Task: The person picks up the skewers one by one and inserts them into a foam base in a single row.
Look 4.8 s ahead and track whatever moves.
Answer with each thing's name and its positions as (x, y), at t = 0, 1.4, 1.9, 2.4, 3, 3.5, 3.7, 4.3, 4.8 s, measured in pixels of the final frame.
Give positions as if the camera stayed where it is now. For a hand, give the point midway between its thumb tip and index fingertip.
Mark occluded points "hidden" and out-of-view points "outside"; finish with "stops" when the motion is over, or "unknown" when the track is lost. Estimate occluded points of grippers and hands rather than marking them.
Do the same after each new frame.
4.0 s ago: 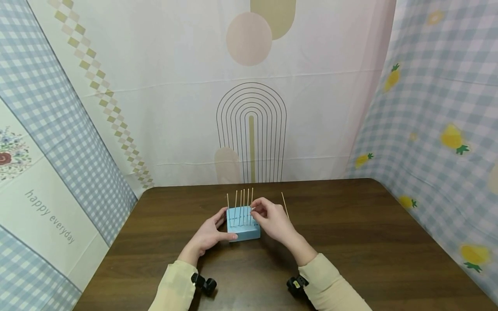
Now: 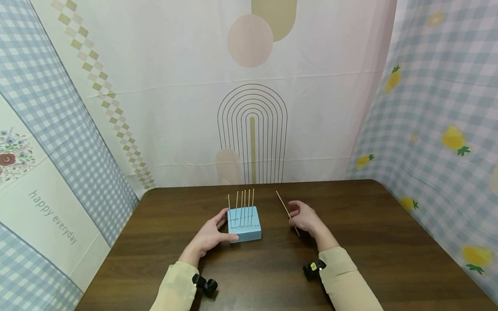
thin wooden skewer: (288, 213) (279, 204) (277, 199) (272, 197) (271, 195) (271, 195) (269, 197) (264, 207) (261, 209)
right hand: (291, 213) (283, 200) (280, 196) (276, 194) (275, 193) (272, 192) (269, 195) (263, 203) (261, 210)

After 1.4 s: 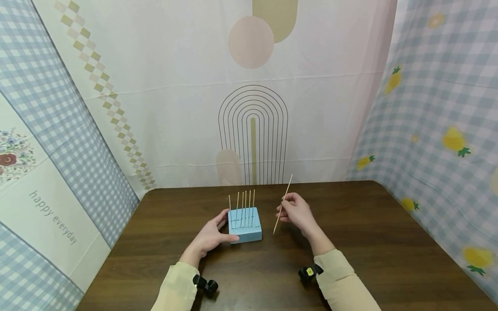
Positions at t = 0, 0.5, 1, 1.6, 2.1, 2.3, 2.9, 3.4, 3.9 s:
thin wooden skewer: (282, 204) (280, 200) (277, 197) (275, 196) (273, 195) (270, 196) (263, 205) stops
right hand: (284, 201) (280, 197) (277, 194) (276, 194) (273, 193) (270, 195) (264, 204) (262, 211) (262, 214)

